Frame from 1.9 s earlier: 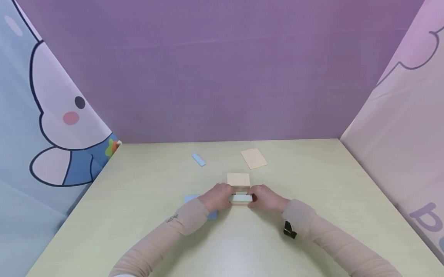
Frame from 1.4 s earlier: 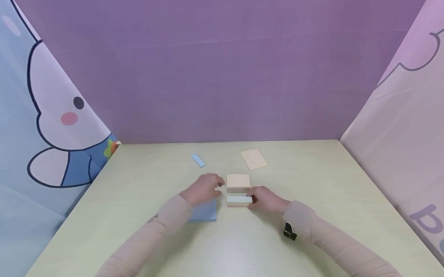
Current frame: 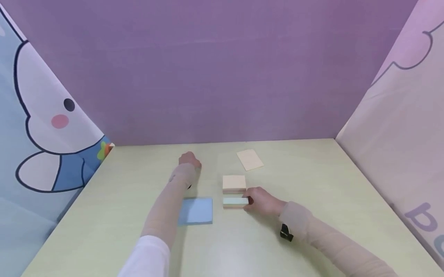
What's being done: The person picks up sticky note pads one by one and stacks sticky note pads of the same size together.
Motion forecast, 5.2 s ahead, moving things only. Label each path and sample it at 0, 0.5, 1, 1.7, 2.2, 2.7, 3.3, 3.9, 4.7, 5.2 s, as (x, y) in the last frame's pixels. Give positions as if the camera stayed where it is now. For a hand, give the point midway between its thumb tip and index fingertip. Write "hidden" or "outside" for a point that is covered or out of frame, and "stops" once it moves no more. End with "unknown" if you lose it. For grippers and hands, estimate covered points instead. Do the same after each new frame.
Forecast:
narrow blue sticky note pad: hidden (193, 161) (197, 166) (197, 167) (197, 169) (198, 171) (199, 174) (203, 177) (216, 186) (227, 191)
left hand: (194, 166) (190, 165) (190, 167) (190, 169) (190, 171) (191, 174) (192, 175) (196, 178) (211, 187) (220, 194)

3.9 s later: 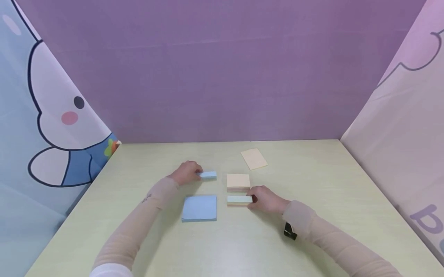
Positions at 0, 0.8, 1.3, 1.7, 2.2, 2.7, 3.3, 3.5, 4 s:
narrow blue sticky note pad: (207, 175) (220, 184) (231, 190) (237, 193) (240, 197) stops
left hand: (200, 176) (214, 185) (224, 192) (228, 195) (232, 199) stops

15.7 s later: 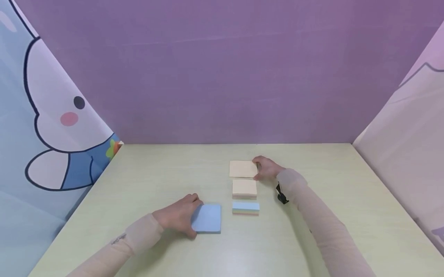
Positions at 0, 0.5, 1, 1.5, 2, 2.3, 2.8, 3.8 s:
large blue sticky note pad: (203, 218) (202, 216) (202, 209) (204, 189) (208, 177) (213, 170) (218, 161) hidden
left hand: (197, 220) (197, 219) (196, 213) (197, 192) (201, 180) (206, 173) (211, 164) unknown

